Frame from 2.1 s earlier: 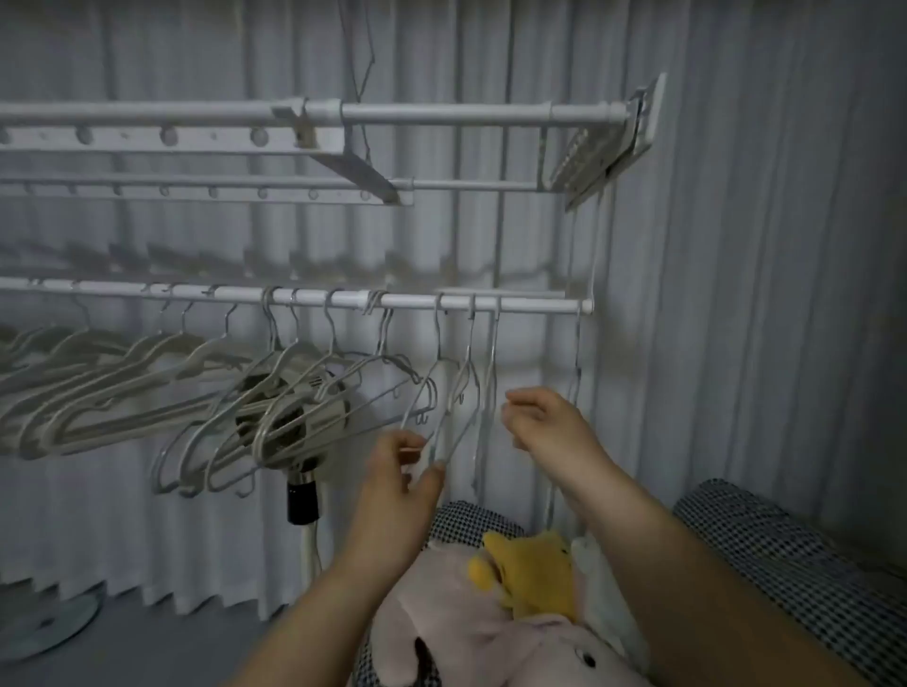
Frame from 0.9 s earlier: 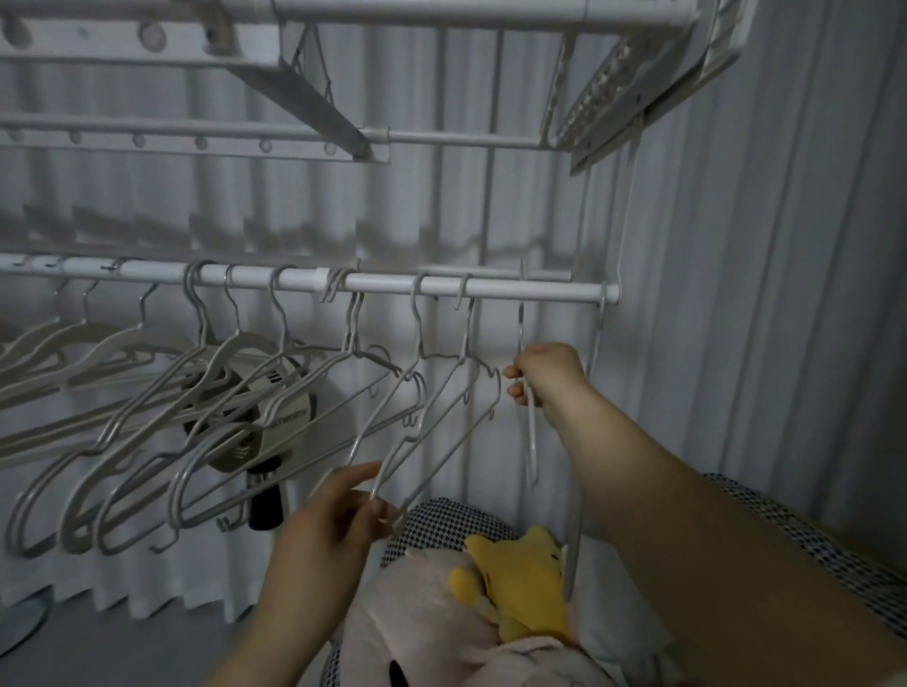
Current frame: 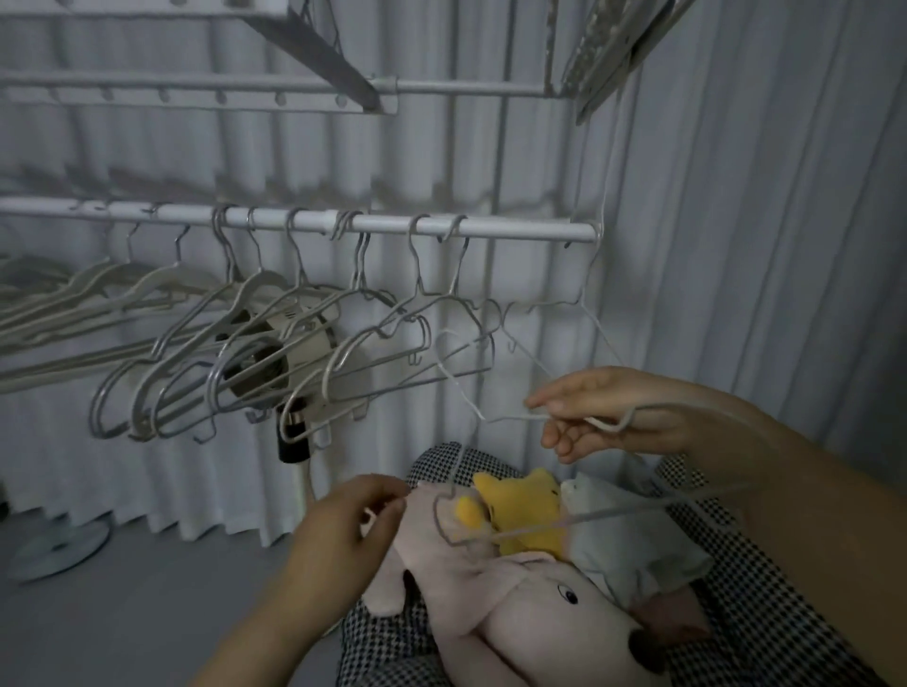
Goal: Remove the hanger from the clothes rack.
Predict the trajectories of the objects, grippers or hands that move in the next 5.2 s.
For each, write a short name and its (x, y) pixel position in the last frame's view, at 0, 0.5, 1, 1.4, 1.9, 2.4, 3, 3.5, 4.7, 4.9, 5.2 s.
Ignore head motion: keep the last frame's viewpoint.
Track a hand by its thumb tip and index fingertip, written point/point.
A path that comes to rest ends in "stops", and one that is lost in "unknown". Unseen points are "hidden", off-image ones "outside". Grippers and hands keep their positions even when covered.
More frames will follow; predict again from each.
white wire hanger: (588, 354) (588, 354) (588, 354) (588, 354) (588, 354) (567, 365) (543, 376) (576, 381) (568, 379) (594, 380) (587, 369)
white wire hanger: (567, 460) outside outside (394, 679) (483, 438) (506, 349) (506, 345) (547, 372) (552, 380) (576, 381) (564, 369)
white wire hanger: (418, 351) (418, 351) (418, 351) (418, 351) (418, 351) (418, 351) (418, 351) (418, 351) (473, 328) (476, 362) (436, 414)
left hand: (411, 485)/(422, 487) (211, 644)/outside outside (334, 630)/(363, 656) (450, 406)/(474, 416) (486, 310)/(490, 283) (490, 315)/(492, 297) (526, 326)/(536, 330) (424, 277)/(425, 294) (433, 298)/(437, 312) (368, 345)/(371, 343)
right hand: (538, 410)/(522, 410) outside/(372, 624) outside/(371, 662) (584, 434)/(567, 398) (596, 339)/(619, 319) (555, 339)/(564, 332) (543, 341)/(539, 326) (562, 331)/(556, 331) (534, 334)/(534, 338) (552, 341)/(552, 349) (559, 299)/(560, 284)

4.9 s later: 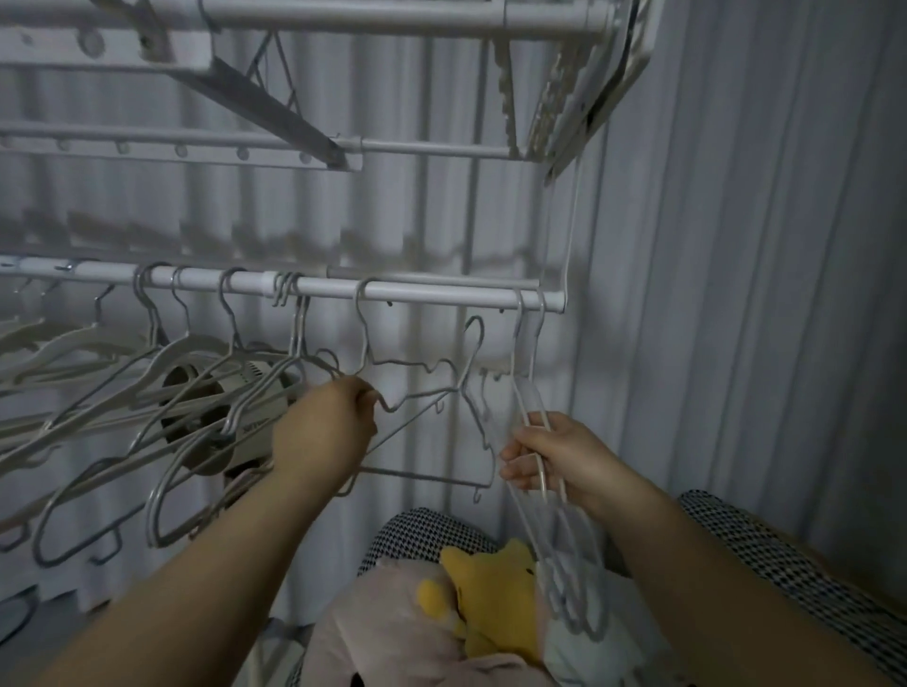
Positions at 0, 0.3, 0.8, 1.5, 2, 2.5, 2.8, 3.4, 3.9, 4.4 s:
white wire hanger: (553, 475) (544, 461) (544, 461) (544, 461) (544, 461) (544, 461) (544, 461) (549, 475) (546, 473) (535, 450)
white wire hanger: (533, 475) (519, 459) (519, 459) (519, 459) (519, 459) (519, 459) (519, 459) (531, 475) (517, 475) (515, 449)
white wire hanger: (425, 442) (369, 512) outside outside outside (362, 624) (406, 510) (439, 467) (444, 472) (472, 440)
left hand: (366, 376)/(374, 390) (271, 442)/(281, 435) outside unknown
right hand: (506, 425)/(504, 436) (511, 379)/(514, 360) (332, 523)/(343, 558) outside (405, 670)/(403, 610) (580, 463)/(611, 414) (550, 482)/(564, 447) (521, 468)/(517, 478) (521, 441)/(529, 416) (474, 392)/(465, 365)

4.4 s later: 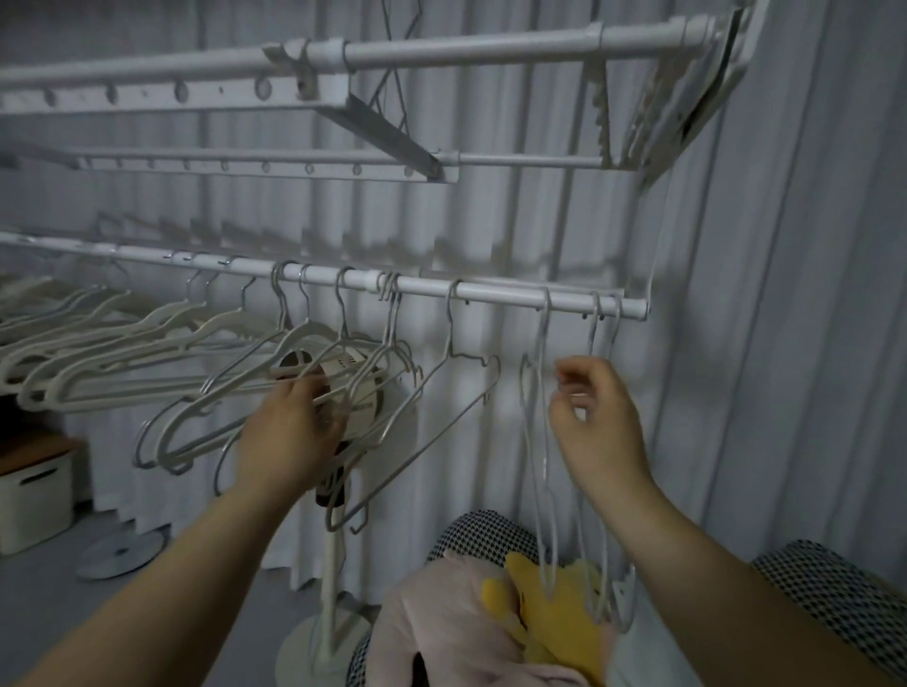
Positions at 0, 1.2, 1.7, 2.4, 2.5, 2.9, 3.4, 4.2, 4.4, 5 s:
white wire hanger: (425, 425) (466, 426) (455, 436) (455, 436) (455, 436) (455, 436) (455, 436) (455, 436) (474, 438) (467, 446)
white wire hanger: (361, 404) (401, 390) (406, 433) outside outside outside outside (318, 485) (353, 445) (400, 415)
left hand: (343, 405)/(325, 375) (333, 347)/(348, 343) (359, 393)/(370, 390) outside outside outside outside (314, 455)/(323, 467) (355, 411)/(366, 416) (406, 379)/(417, 383)
right hand: (553, 387)/(546, 361) (454, 411)/(466, 399) (487, 412)/(504, 377) (187, 474)/(196, 465) (73, 548)/(82, 567) outside outside (469, 419)/(489, 385) (470, 423)/(493, 390) (458, 426)/(472, 389)

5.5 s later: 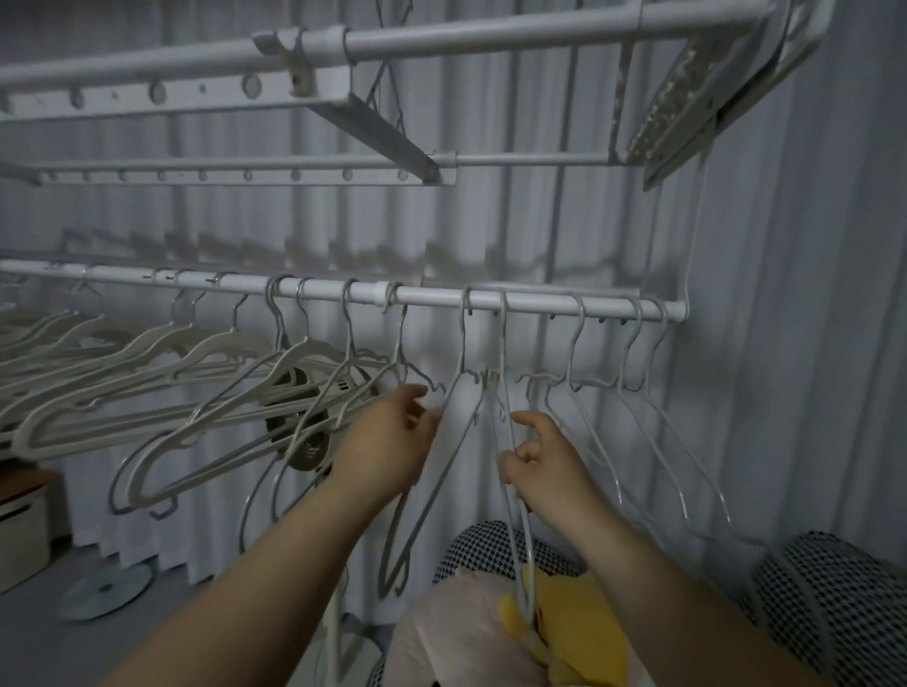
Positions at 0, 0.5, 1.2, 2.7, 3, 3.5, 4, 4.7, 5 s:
white wire hanger: (513, 475) (506, 470) (515, 471) (423, 511) (423, 511) (423, 511) (423, 511) (469, 472) (463, 467)
white wire hanger: (366, 418) (371, 423) (365, 415) outside outside outside outside (329, 481) (369, 435)
left hand: (433, 401)/(425, 379) (332, 430)/(316, 402) (330, 376)/(345, 392) outside unknown
right hand: (498, 446)/(503, 405) (494, 444)/(494, 411) (509, 445)/(507, 415) (57, 577)/(54, 592) outside outside (177, 589)/(205, 530) (437, 435)/(442, 398) (442, 426)/(444, 393)

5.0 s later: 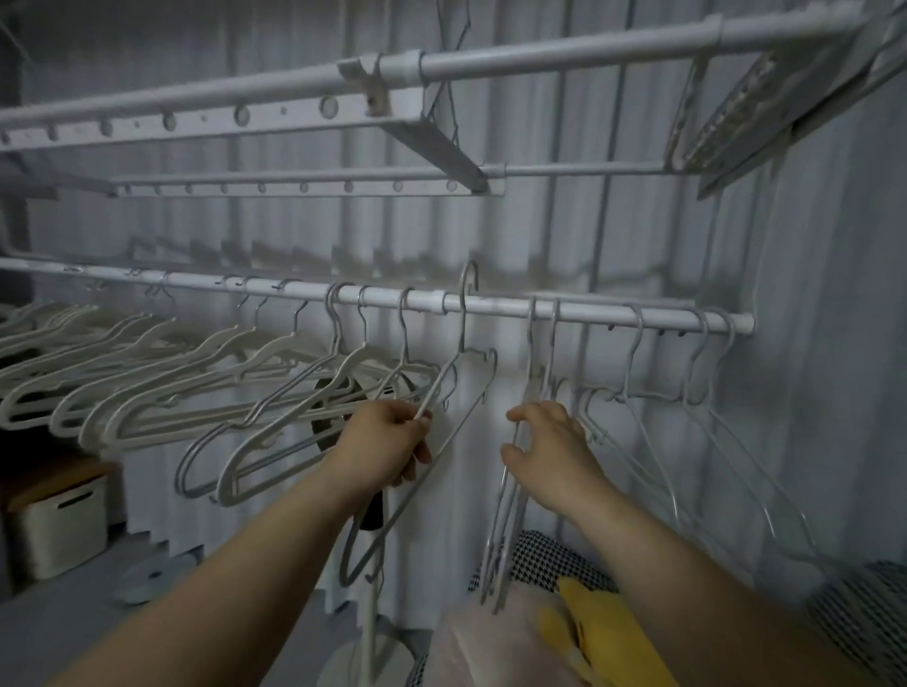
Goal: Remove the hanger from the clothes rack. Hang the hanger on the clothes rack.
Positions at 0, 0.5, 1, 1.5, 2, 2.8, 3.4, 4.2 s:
white wire hanger: (429, 439) (455, 462) (456, 432) stops
bunch of wire and plastic hangers: (298, 414) (298, 414) (298, 414) (274, 416) (281, 420) (319, 427) stops
white plastic hanger: (234, 390) (234, 390) (234, 390) (234, 390) (233, 384) (227, 382) (213, 378) (173, 367)
left hand: (422, 413)/(439, 421) (461, 427)/(472, 435) (369, 397)/(378, 386) (164, 392)/(171, 376) (163, 398)/(171, 372) (163, 374)/(163, 375) (148, 371)/(142, 374) (102, 330)/(83, 342)
right hand: (503, 433)/(503, 400) (519, 435)/(510, 410) (509, 398)/(500, 377) (295, 373)/(299, 351) (250, 386)/(293, 345) (296, 412)/(334, 368) (319, 414)/(340, 373) (328, 412)/(343, 373)

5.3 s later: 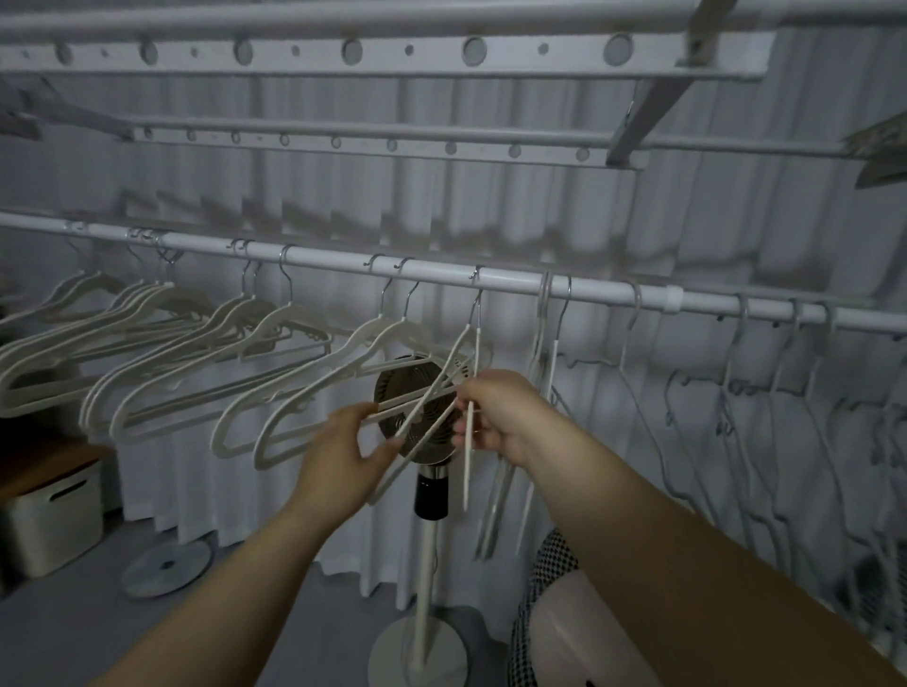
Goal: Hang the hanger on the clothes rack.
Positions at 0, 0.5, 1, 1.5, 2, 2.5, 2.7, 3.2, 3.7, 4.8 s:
white plastic hanger: (472, 411) (494, 412) (497, 416) (501, 417) (511, 414) (527, 418) (528, 422) (522, 424) (502, 408) outside
white plastic hanger: (428, 411) (467, 417) (465, 429) (467, 421) (466, 414) (443, 382) (438, 376) (417, 380) (404, 383) (447, 448)
left hand: (398, 433)/(381, 403) (458, 432)/(459, 445) (460, 415)/(493, 461) (477, 470)/(485, 484) (481, 460)/(461, 474) (402, 369)/(396, 397) (393, 352)/(386, 375) (348, 385)/(350, 414) (344, 413)/(346, 447) outside
right hand: (458, 400)/(457, 395) (484, 400)/(479, 391) (486, 403)/(466, 390) (489, 399)/(480, 379) (504, 398)/(491, 380) (521, 402)/(513, 387) (519, 405)/(504, 381) (513, 406)/(509, 377) (496, 389)/(483, 379) (513, 679)/outside

